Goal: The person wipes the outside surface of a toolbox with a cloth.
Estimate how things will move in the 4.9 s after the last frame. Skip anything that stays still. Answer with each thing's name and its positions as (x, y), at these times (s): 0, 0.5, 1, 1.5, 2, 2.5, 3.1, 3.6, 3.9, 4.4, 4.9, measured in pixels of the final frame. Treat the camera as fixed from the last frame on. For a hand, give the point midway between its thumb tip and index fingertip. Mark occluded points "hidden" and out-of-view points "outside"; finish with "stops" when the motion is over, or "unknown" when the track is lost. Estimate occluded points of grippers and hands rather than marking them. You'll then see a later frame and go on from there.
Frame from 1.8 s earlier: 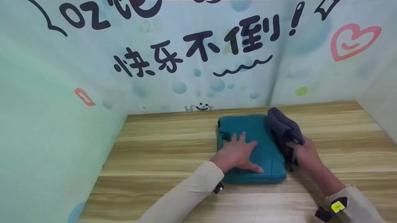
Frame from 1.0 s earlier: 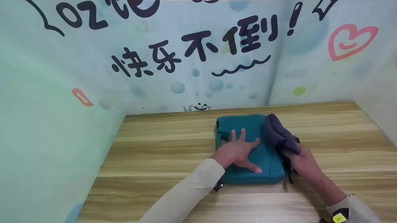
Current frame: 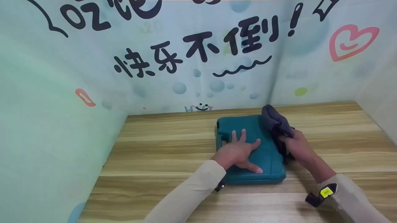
dark gray-purple cloth: (277, 126) (275, 123) (274, 121) (271, 119) (273, 123) (277, 130) (278, 136) (279, 140) (281, 142) (282, 146) (282, 146)
right hand: (278, 131) (277, 128) (275, 124) (274, 123) (277, 129) (278, 138) (280, 146) (283, 151) (284, 154) stops

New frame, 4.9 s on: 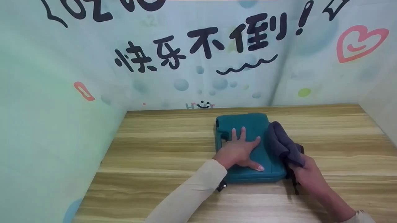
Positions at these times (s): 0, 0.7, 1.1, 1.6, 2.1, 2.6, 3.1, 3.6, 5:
teal plastic toolbox: (249, 147) (248, 144) (248, 144) (248, 144) (248, 144) (248, 144) (248, 144) (248, 144) (240, 136)
dark gray-purple cloth: (285, 147) (282, 140) (284, 149) (288, 156) (289, 154) (283, 141) (280, 133) (279, 128) (284, 127)
right hand: (287, 157) (285, 152) (287, 161) (288, 167) (289, 164) (284, 151) (281, 139) (280, 135) (285, 136)

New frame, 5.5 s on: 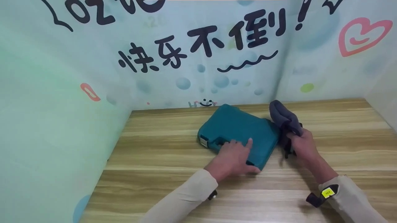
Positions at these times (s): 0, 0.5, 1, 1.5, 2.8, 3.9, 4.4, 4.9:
dark gray-purple cloth: (285, 121) (279, 119) (274, 130) (277, 138) (263, 115) (267, 125) (270, 134) (272, 133)
left hand: (255, 150) (264, 148) (261, 144) (258, 143) (254, 143) unknown
right hand: (286, 129) (280, 127) (276, 139) (279, 150) (265, 120) (270, 134) (271, 145) (273, 140)

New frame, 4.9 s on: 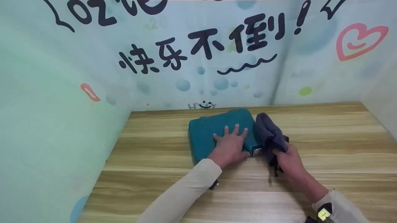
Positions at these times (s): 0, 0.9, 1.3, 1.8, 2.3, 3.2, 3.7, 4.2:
teal plastic toolbox: hidden (226, 136) (226, 136) hidden hidden (226, 137) (229, 145) (233, 154)
dark gray-purple cloth: (270, 135) (273, 134) (272, 134) (272, 134) (272, 134) (273, 134) (275, 129) (274, 124)
right hand: (271, 143) (275, 143) (275, 143) (275, 143) (275, 144) (275, 143) (275, 135) (275, 130)

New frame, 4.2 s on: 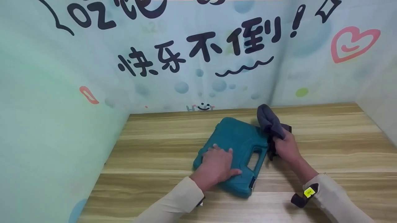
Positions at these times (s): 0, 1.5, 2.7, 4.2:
teal plastic toolbox: (232, 155) (234, 149) stops
dark gray-purple cloth: (272, 125) (266, 123) (262, 143) (267, 154)
left hand: (235, 156) (245, 139) (243, 136) (243, 135)
right hand: (273, 131) (265, 132) (260, 146) (265, 157)

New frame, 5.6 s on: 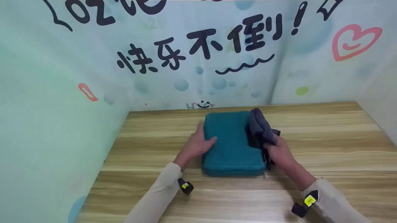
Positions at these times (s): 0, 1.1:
left hand: (209, 124) (209, 132)

